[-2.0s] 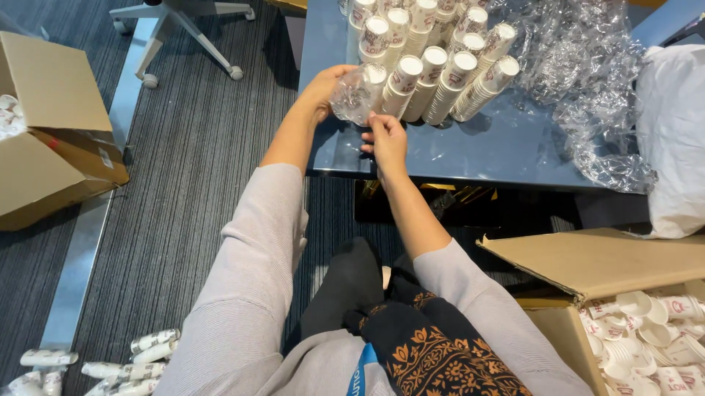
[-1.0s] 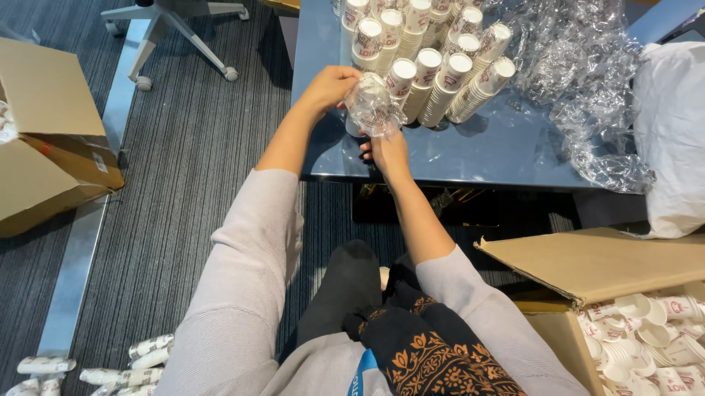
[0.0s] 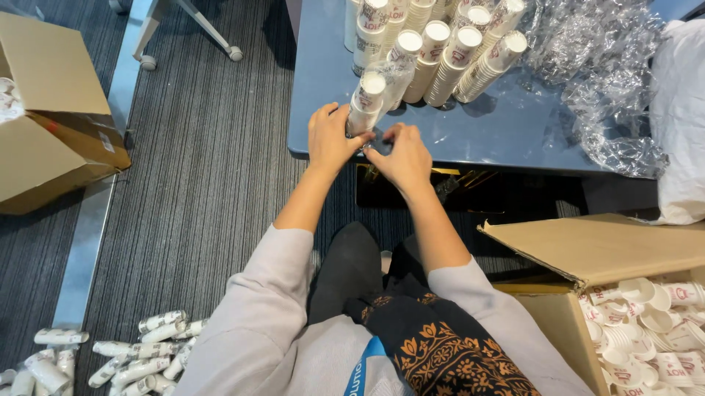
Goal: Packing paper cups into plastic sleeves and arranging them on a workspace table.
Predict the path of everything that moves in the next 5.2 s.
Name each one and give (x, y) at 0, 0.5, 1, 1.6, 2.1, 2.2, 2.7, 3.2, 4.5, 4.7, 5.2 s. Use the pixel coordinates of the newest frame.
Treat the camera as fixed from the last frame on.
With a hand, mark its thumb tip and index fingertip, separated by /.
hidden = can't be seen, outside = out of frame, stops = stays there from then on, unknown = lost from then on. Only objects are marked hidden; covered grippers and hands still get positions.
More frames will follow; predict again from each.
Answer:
stack of paper cups: (366, 105) (378, 136) (413, 154) (375, 154) (389, 192) (385, 204) (375, 180) (398, 176) (329, 118) (360, 94) (366, 58)
clear plastic sleeve: (377, 91) (386, 124) (422, 143) (369, 144) (385, 188) (379, 203) (372, 174) (395, 170) (326, 114) (359, 91) (366, 56)
left hand: (372, 137)/(354, 106) (363, 169)/(354, 141) (377, 179)/(376, 151) (387, 183)/(387, 174) (389, 179)/(395, 180) (400, 184)/(402, 186) (385, 165)/(377, 149) (418, 179)/(425, 184) (346, 147)/(332, 123) (359, 121)/(339, 93) (371, 94)/(339, 71)
right hand: (366, 152)/(389, 138) (356, 163)/(380, 141) (380, 185)/(397, 154) (396, 186)/(407, 162) (393, 198)/(396, 178) (401, 198)/(400, 188) (399, 214)/(408, 209) (413, 207)/(413, 185) (370, 195)/(392, 151) (343, 159)/(356, 118) (435, 164)/(453, 135)

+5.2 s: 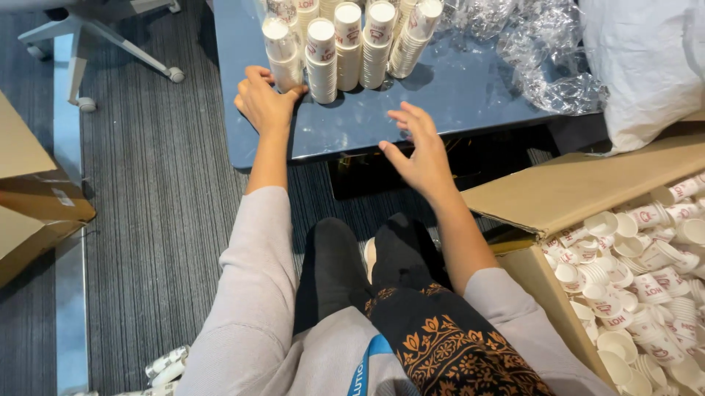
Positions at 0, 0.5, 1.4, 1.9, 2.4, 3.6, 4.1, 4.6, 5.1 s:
stack of paper cups: (283, 57) (299, 73) stops
clear plastic sleeve: (283, 55) (299, 73) stops
clear plastic sleeve: hidden hidden (366, 168) (356, 209) (349, 210) (329, 200) (321, 195) (305, 17) (315, 8)
left hand: (308, 91)/(270, 75) (300, 91)/(275, 80) (365, 179)/(387, 179) (361, 182)/(373, 173) (357, 183)/(365, 171) (343, 165)/(345, 166) (331, 153)/(333, 151) (305, 0)/outside (319, 12)/(319, 8)
right hand: (383, 147)/(392, 114) (434, 115)/(454, 87) (430, 155)/(434, 133) (384, 169)/(379, 144) (379, 156)/(374, 145) (377, 148)/(374, 125) (368, 150)/(362, 135) (356, 47)/(350, 6) (351, 68)/(356, 32)

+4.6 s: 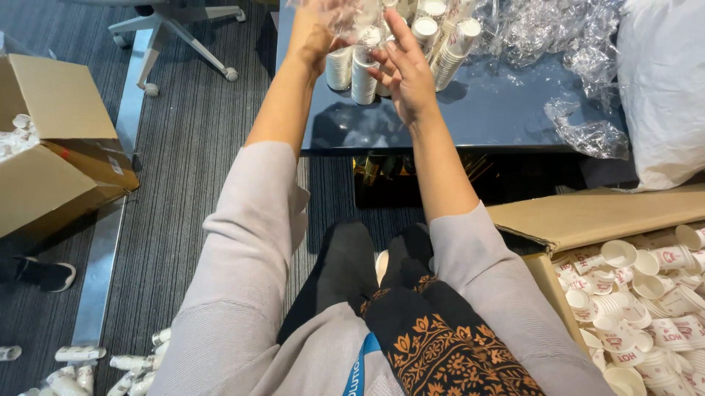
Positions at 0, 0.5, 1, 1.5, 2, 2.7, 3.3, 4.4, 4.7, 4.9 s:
stack of paper cups: (365, 68) (365, 68) (366, 76) (357, 81) (351, 90) (349, 94) (310, 118) (318, 150) (317, 153) (321, 156)
clear plastic sleeve: (350, 19) (361, 13) (344, 34) (361, 62) (356, 85) (357, 93) (312, 113) (319, 141) (319, 144) (322, 148)
left hand: (353, 4)/(354, 1) (364, 17)/(365, 14) (366, 41)/(361, 37) (349, 65)/(354, 60) (340, 104)/(342, 97) (366, 125)/(344, 96) (366, 146)/(346, 121) (363, 152)/(366, 143) (371, 157)/(377, 146) (379, 161)/(378, 146)
right hand: (390, 46)/(390, 12) (384, 68)/(394, 38) (393, 68)/(392, 46) (377, 89)/(372, 75) (369, 123)/(369, 114) (352, 133)/(365, 104) (350, 147)/(364, 110) (370, 158)/(376, 153) (370, 155)/(390, 128) (375, 156)/(383, 146)

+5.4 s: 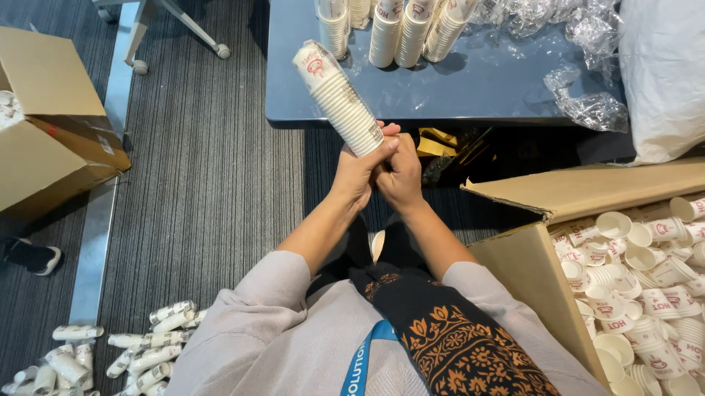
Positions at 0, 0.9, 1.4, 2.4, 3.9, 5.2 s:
stack of paper cups: (339, 100) (421, 122) (422, 130) (368, 148) (333, 29) (333, 29)
clear plastic sleeve: (338, 98) (423, 122) (426, 131) (370, 150) (333, 29) (333, 29)
clear plastic sleeve: (585, 106) (585, 106) (585, 106) (585, 106) (505, 79) (427, 160)
left hand: (394, 145)/(382, 124) (358, 137)/(352, 122) (361, 135)/(370, 121) (338, 121)/(352, 127) (330, 101)/(313, 90) (383, 124)/(384, 107)
right hand: (370, 156)/(374, 140) (388, 135)/(400, 120) (387, 143)/(405, 116) (339, 153)/(362, 118) (505, 104)/(505, 86) (443, 126)/(433, 117)

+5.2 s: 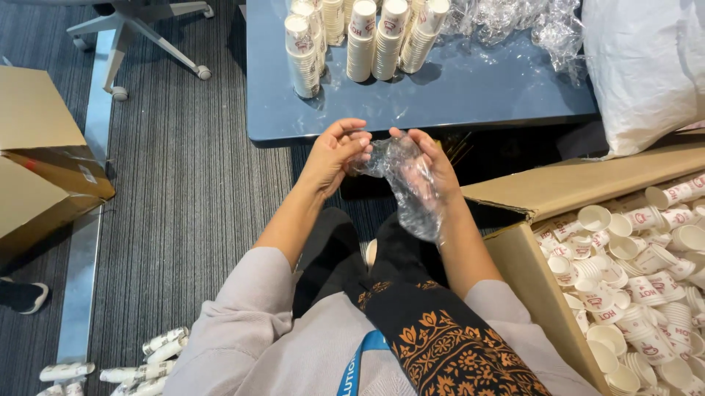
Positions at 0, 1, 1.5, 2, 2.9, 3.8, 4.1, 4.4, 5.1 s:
stack of paper cups: (360, 41) (360, 41) (360, 41) (360, 41) (384, 67) (378, 70) (369, 61) (360, 61) (374, 83)
clear plastic sleeve: (405, 181) (384, 173) (397, 40) (393, 8) (386, 67) (385, 55) (370, 38) (359, 40) (372, 77)
left hand: (363, 142)/(363, 125) (353, 120)/(355, 122) outside (396, 5)/(395, 9) (368, 45)/(369, 44) (372, 85)/(368, 54) (363, 70)/(364, 61) (381, 82)/(348, 45) (370, 134)/(350, 96)
right hand: (422, 142)/(412, 133) (397, 133)/(384, 123) (409, 47)/(408, 43) (393, 44)/(394, 41) (401, 65)/(392, 46) (373, 80)/(389, 32) (360, 85)/(375, 60) (361, 107)/(374, 90) (362, 120)/(380, 95)

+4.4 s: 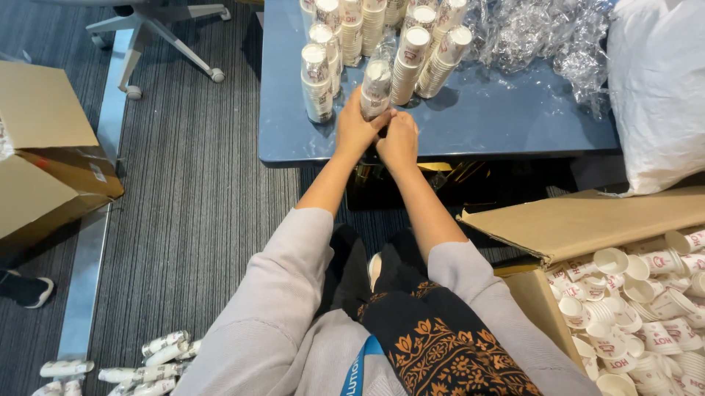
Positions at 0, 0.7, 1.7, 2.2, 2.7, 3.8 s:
stack of paper cups: (376, 90) (389, 115) (443, 186) (439, 151) (381, 146) (370, 189)
clear plastic sleeve: (378, 77) (391, 108) (442, 172) (438, 140) (381, 134) (365, 182)
left hand: (396, 111)/(364, 73) (381, 159)/(363, 121) (392, 203)/(396, 192) (398, 192)/(397, 182) (381, 186)/(380, 186) (398, 188)/(402, 180)
right hand: (373, 131)/(386, 115) (374, 146)/(393, 122) (419, 181)/(398, 163) (412, 177)/(403, 155) (395, 190)/(408, 152) (405, 184)/(405, 179)

